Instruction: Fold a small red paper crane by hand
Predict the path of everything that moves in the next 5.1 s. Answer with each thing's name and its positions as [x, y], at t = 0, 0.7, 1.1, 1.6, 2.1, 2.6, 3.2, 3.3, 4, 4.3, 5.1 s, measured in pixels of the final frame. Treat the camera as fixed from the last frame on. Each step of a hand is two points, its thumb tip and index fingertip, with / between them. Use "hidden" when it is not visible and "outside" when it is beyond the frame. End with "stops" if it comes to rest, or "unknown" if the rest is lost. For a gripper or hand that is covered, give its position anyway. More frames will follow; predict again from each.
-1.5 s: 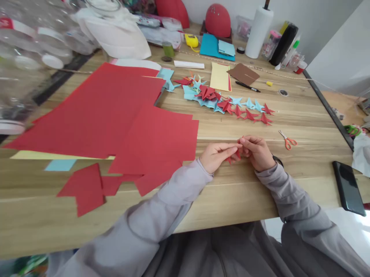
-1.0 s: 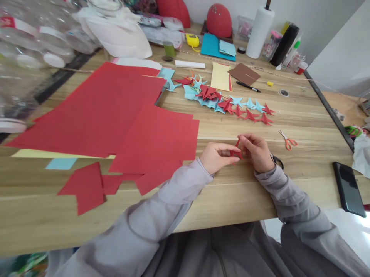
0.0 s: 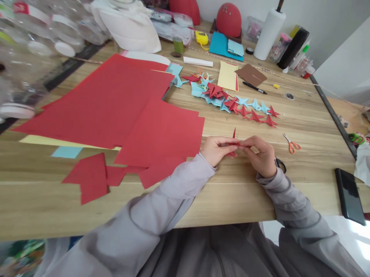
right hand: [241, 147]/[239, 148] [241, 144]/[241, 148] [239, 147]/[239, 147] [240, 145]/[239, 146] [239, 145]/[240, 145] [240, 146]/[241, 142] [240, 146]/[242, 138] [241, 145]/[242, 140] [239, 149]/[239, 148] [238, 150]/[239, 149] [240, 150]/[239, 152]

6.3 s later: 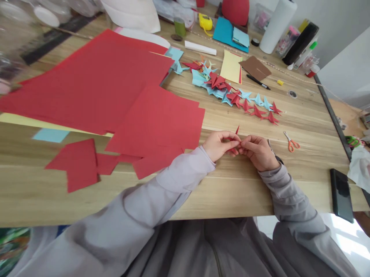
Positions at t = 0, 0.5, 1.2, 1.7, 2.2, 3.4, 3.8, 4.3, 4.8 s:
left hand: [243, 144]/[240, 142] [243, 143]/[239, 141] [242, 146]/[239, 141] [241, 144]/[239, 140] [241, 143]/[239, 140] [241, 140]/[236, 120] [241, 144]/[230, 119] [240, 143]/[233, 123] [241, 142]/[233, 131]
right hand: [240, 143]/[243, 146] [239, 143]/[244, 139] [239, 143]/[241, 136] [240, 142]/[240, 134] [240, 142]/[243, 133] [240, 141]/[242, 143] [239, 143]/[241, 145] [239, 144]/[241, 146] [240, 142]/[241, 141]

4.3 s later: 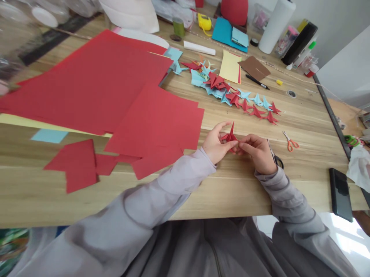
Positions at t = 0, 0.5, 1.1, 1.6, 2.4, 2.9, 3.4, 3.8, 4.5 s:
left hand: [239, 143]/[232, 123] [240, 142]/[233, 131] [239, 141]/[231, 133] [241, 144]/[238, 123] [239, 143]/[241, 140] [235, 142]/[242, 142] [234, 142]/[241, 143] [235, 142]/[242, 143] [234, 140]/[240, 140]

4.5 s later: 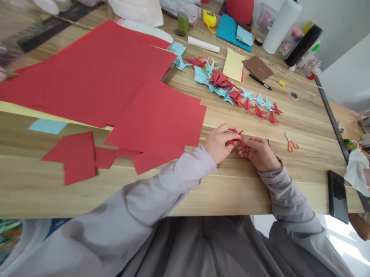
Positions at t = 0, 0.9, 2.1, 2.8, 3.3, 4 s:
left hand: [235, 139]/[242, 139] [235, 139]/[241, 141] [233, 139]/[240, 138] [243, 144]/[243, 137] [244, 140]/[228, 135] [242, 140]/[228, 132]
right hand: [242, 141]/[241, 143] [240, 141]/[240, 145] [241, 139]/[239, 143] [246, 135]/[245, 140] [245, 137]/[245, 143] [248, 135]/[245, 140]

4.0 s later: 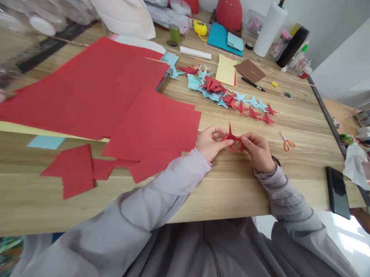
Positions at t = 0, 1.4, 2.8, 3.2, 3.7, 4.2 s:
left hand: [237, 142]/[223, 135] [237, 141]/[224, 134] [238, 141]/[230, 134] [237, 138]/[232, 134] [238, 142]/[234, 139] [233, 143]/[235, 141]
right hand: [242, 137]/[240, 142] [241, 137]/[240, 143] [233, 145]/[237, 144] [236, 143]/[235, 143] stops

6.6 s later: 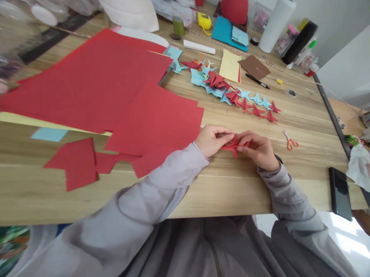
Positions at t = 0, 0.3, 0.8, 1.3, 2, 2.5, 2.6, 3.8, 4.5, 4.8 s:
small red paper crane: [234, 145] [234, 145] [235, 147] [235, 147] [234, 147] [232, 153] [232, 153] [239, 136] stops
right hand: [238, 149]/[240, 148] [238, 149]/[240, 148] [240, 150]/[240, 149] [240, 150]/[241, 149] [238, 151]/[241, 149] [235, 155]/[237, 153] [236, 154]/[238, 153] [241, 139]/[243, 137] [243, 138]/[246, 135] [242, 140]/[250, 125]

